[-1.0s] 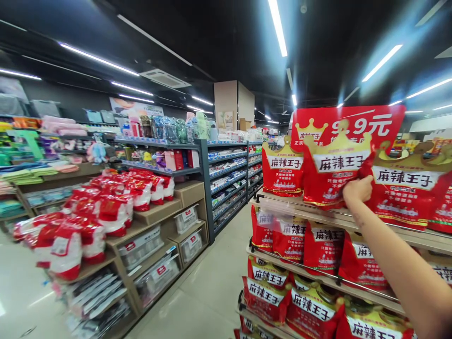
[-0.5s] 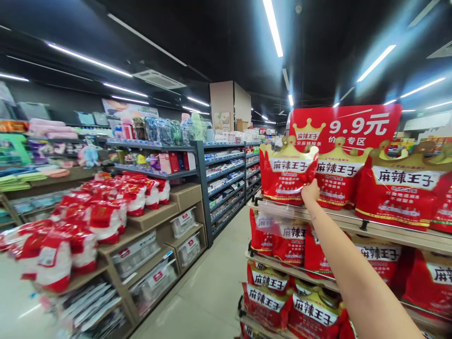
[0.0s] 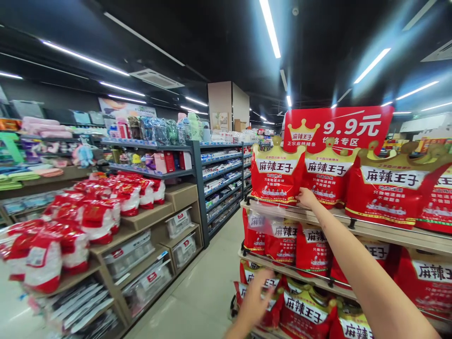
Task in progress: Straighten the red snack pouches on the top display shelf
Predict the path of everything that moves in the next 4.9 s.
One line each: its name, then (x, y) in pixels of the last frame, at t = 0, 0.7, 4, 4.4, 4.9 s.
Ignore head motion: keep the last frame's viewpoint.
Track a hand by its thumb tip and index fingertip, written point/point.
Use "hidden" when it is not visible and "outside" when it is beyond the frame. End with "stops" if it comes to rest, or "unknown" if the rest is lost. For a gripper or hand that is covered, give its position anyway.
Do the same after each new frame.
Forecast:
red crown-topped snack pouch: (276, 174) (285, 175) (318, 182) stops
red crown-topped snack pouch: (266, 168) (266, 168) (295, 177) stops
red crown-topped snack pouch: (390, 187) (390, 187) (447, 198) outside (382, 190)
left hand: (270, 271)/(272, 262) (264, 192)/(261, 191) (276, 189)/(258, 176) stops
right hand: (297, 198)/(294, 195) (305, 198)/(303, 196) outside outside (415, 202)/(414, 197)

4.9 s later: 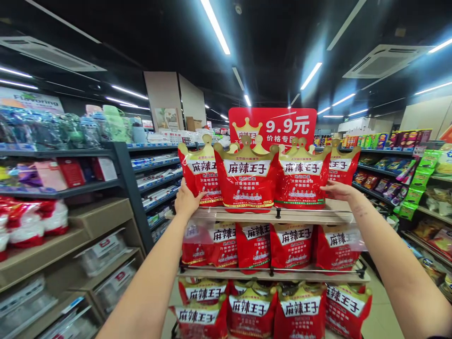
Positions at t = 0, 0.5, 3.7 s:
red crown-topped snack pouch: (340, 169) (341, 172) (358, 180)
right hand: (321, 186)/(322, 182) (340, 178)/(343, 176) (376, 190)/(373, 185)

